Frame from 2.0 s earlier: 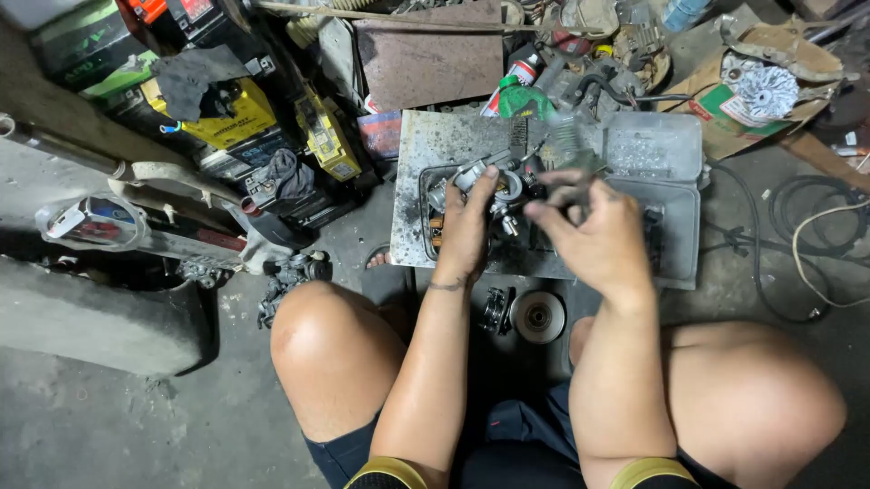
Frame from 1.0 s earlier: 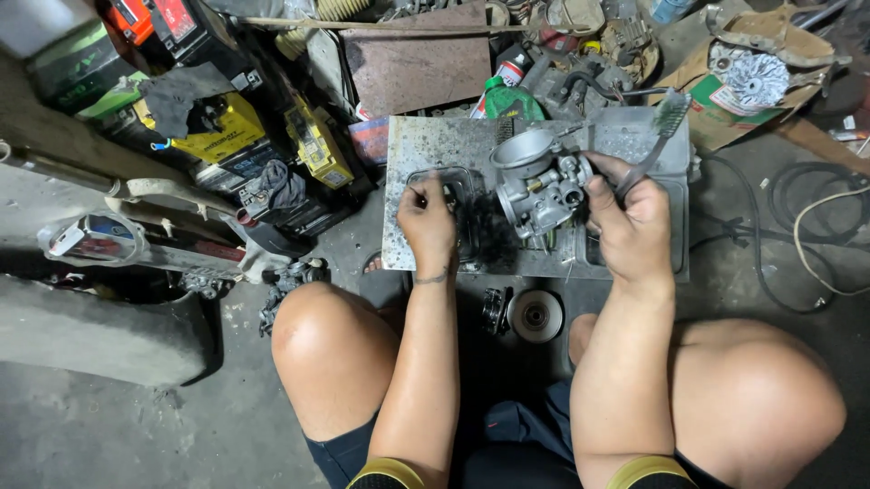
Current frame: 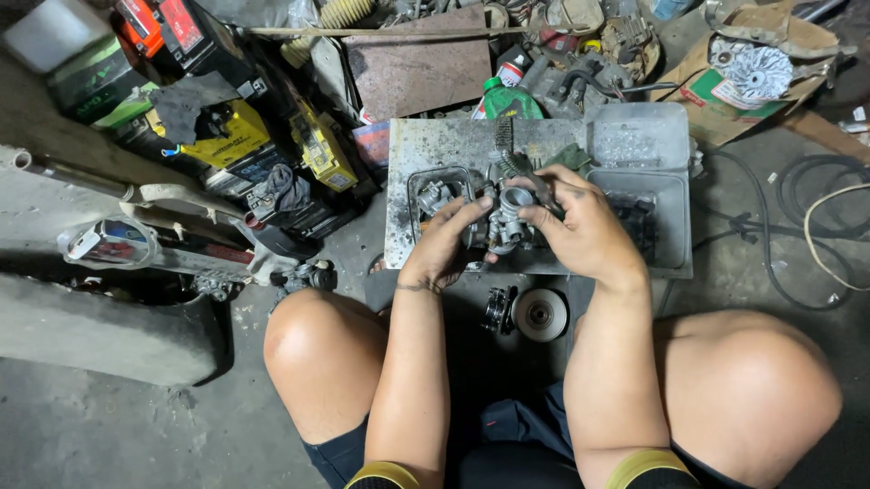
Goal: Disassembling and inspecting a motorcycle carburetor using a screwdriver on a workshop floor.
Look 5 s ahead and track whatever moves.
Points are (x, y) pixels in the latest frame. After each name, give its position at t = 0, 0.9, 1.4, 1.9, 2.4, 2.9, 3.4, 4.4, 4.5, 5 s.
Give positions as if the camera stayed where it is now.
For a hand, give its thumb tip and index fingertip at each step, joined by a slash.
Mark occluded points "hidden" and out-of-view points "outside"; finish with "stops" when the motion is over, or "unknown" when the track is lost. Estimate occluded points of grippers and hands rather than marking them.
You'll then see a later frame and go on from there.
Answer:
silver metal carburetor: (506, 215) (448, 182) (442, 181) (454, 181) (451, 179) (450, 180) (447, 175) stops
dark gray toothbrush: (544, 190) (519, 193) (518, 197) (523, 199) (495, 218) (500, 230) (502, 217) (496, 231) (497, 224) (480, 213)
left hand: (485, 199)/(482, 198) (420, 190)/(424, 193) (413, 182)/(421, 189) (421, 179)/(433, 184) (407, 169)/(438, 161) (395, 170)/(436, 159) (393, 176)/(430, 153) (378, 180)/(436, 157) (378, 178)/(433, 159) (379, 172)/(433, 154)
right hand: (513, 212)/(512, 187) (535, 203)/(524, 203) (540, 203)/(535, 206) (533, 205)/(528, 208) (507, 219)/(499, 226) (520, 231)/(513, 235) (524, 221)/(515, 228) (518, 232)/(511, 239) (514, 225)/(508, 229) (493, 214)/(487, 225)

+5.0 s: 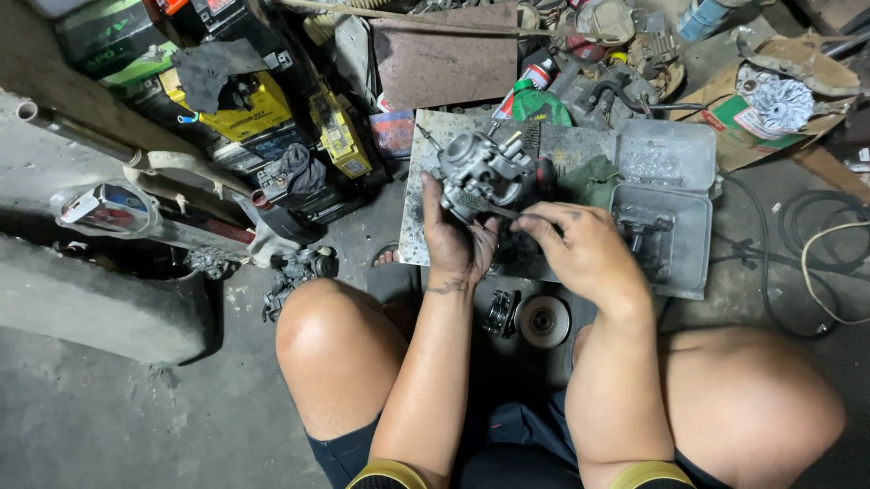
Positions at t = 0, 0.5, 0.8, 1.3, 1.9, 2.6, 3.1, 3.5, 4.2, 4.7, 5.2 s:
silver metal carburetor: (481, 173) (464, 173) (403, 167) (408, 169) (411, 172) (456, 171) (468, 167) (482, 169) (513, 173) stops
dark gray toothbrush: (514, 216) (503, 227) (532, 207) (502, 199) (523, 191) (508, 212) (553, 194) (563, 199) (564, 215) (580, 208) (573, 221)
left hand: (416, 164)/(471, 150) (399, 180)/(448, 160) (339, 172)/(382, 145) (350, 179)/(390, 158) (354, 180)/(395, 164) (398, 166)/(447, 158) (415, 163)/(462, 156) (429, 153)/(476, 152) (456, 148)/(503, 159) (463, 144)/(515, 162) (458, 139)/(507, 158)
right hand: (528, 218)/(519, 229) (519, 228)/(508, 231) (552, 219)/(553, 219) (510, 215)/(511, 209) (545, 204)/(541, 203) (519, 221)/(516, 213) (573, 209)/(567, 205) (578, 213)/(570, 206) (581, 225)/(578, 214) (604, 221)/(595, 213) (599, 235)/(592, 226)

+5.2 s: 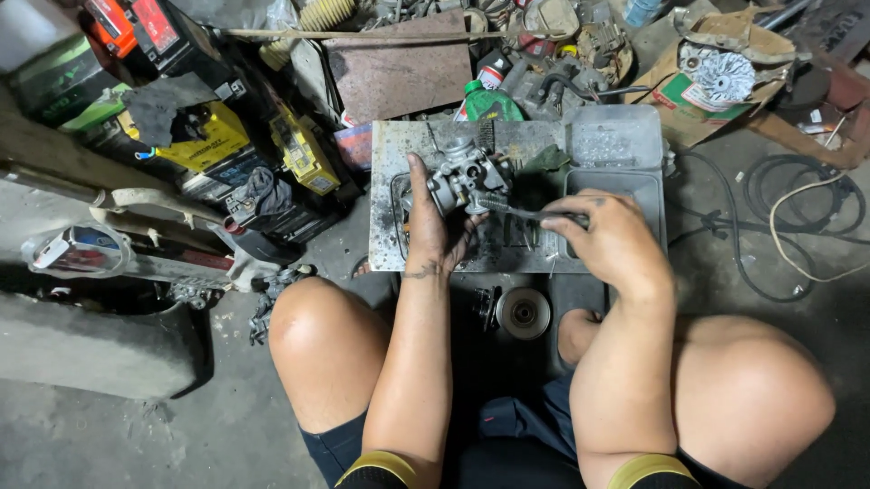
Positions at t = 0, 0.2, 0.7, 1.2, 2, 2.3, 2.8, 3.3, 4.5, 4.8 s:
silver metal carburetor: (468, 175) (468, 176) (453, 176) (448, 177) (450, 187) (463, 195) (471, 197) (467, 196) (463, 186) (461, 184)
dark gray toothbrush: (527, 213) (525, 208) (523, 204) (518, 202) (517, 194) (525, 191) (518, 199) (514, 206) (516, 218) (508, 210)
left hand: (407, 146)/(462, 160) (410, 150)/(462, 165) (393, 149)/(448, 164) (388, 152)/(442, 166) (408, 163)/(439, 166) (428, 177)/(440, 187) (452, 177)/(457, 183) (433, 183)/(451, 190) (447, 193)/(421, 152) (441, 191)/(420, 151)
right hand: (553, 224)/(546, 216) (542, 216)/(537, 207) (539, 214)/(534, 207) (536, 211)/(531, 205) (529, 206)/(525, 207) (544, 204)/(535, 197) (532, 206)/(526, 198) (539, 217)/(530, 209) (540, 234)/(532, 230) (524, 222)/(518, 213)

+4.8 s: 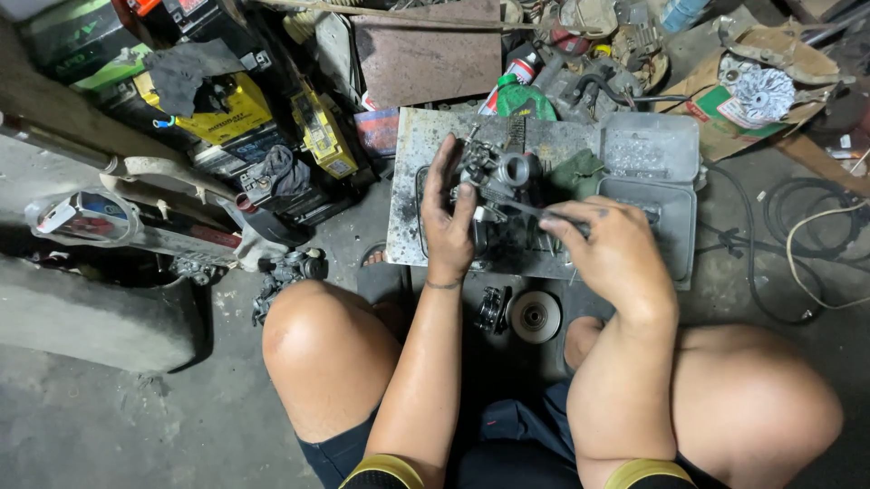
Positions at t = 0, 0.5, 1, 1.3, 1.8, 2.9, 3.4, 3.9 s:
silver metal carburetor: (491, 181) (487, 187) (493, 188) (490, 186) (493, 193) (510, 222) (509, 222) (512, 231)
dark gray toothbrush: (536, 212) (543, 214) (538, 207) (550, 209) (558, 207) (563, 220) (575, 215) (581, 221)
left hand: (470, 186)/(450, 141) (469, 188)/(444, 145) (486, 192)/(459, 146) (482, 192)/(455, 148) (493, 197)/(461, 147) (490, 196)/(497, 167) (486, 195)/(492, 165) (503, 211)/(497, 163)
right hand: (553, 225)/(546, 216) (568, 226)/(558, 217) (558, 222)/(552, 212) (572, 226)/(563, 220) (577, 221)/(563, 224) (582, 227)/(574, 214) (595, 224)/(586, 215) (601, 236)/(601, 224)

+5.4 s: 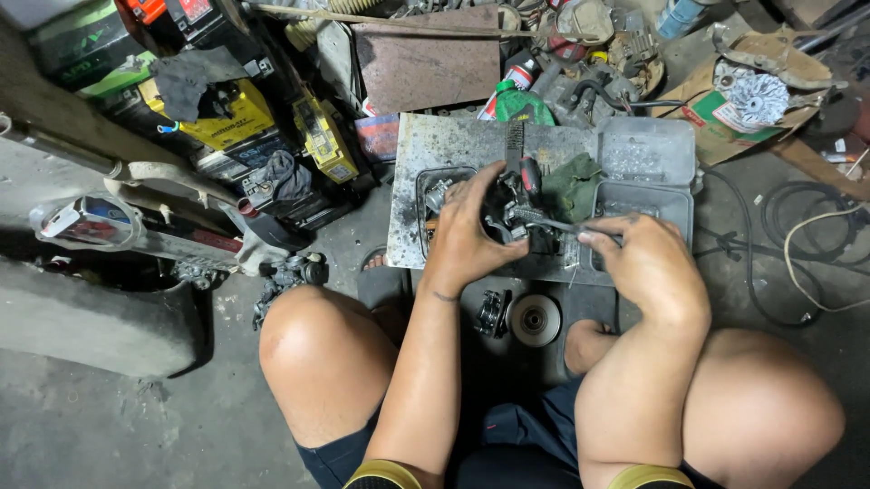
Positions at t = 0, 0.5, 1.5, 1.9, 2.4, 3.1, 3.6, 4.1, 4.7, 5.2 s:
silver metal carburetor: (510, 215) (511, 214) (510, 211) (508, 212) (513, 213) (535, 226) (535, 226) (502, 198) (473, 187) (469, 185)
dark gray toothbrush: (567, 227) (561, 226) (560, 228) (560, 224) (556, 221) (578, 195) (579, 193) (578, 181) (553, 213) (543, 220)
left hand: (523, 244)/(504, 160) (529, 245)/(509, 164) (532, 242)/(507, 167) (528, 241)/(505, 165) (538, 242)/(511, 166) (552, 266)/(536, 171) (553, 271)/(537, 162) (494, 190)/(495, 161) (431, 176)/(454, 170) (442, 167)/(461, 169)
right hand: (595, 240)/(584, 232) (584, 237)/(579, 231) (581, 242)/(579, 235) (583, 234)/(578, 229) (572, 233)/(566, 229) (551, 219)/(559, 195) (554, 214)/(558, 201) (538, 208)/(552, 194) (576, 219)/(564, 222) (562, 228)/(554, 222)

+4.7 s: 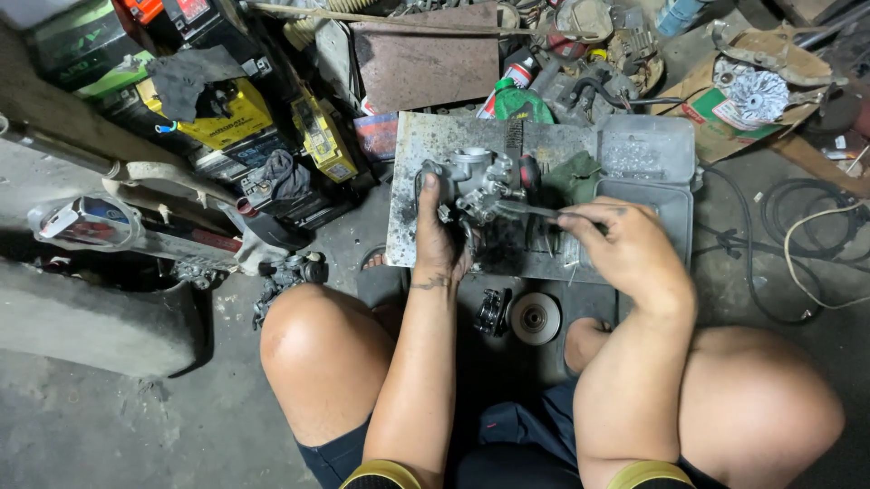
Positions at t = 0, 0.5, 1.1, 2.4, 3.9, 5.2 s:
left hand: (427, 177)/(451, 171) (438, 168)/(458, 170) (433, 179)/(441, 147) (410, 179)/(445, 144) (406, 160)/(461, 166) (420, 161)/(471, 182)
right hand: (573, 219)/(561, 222) (559, 228)/(550, 223) (574, 218)/(567, 211) (575, 209)/(568, 204) (567, 212)/(560, 206) (546, 223)/(543, 216)

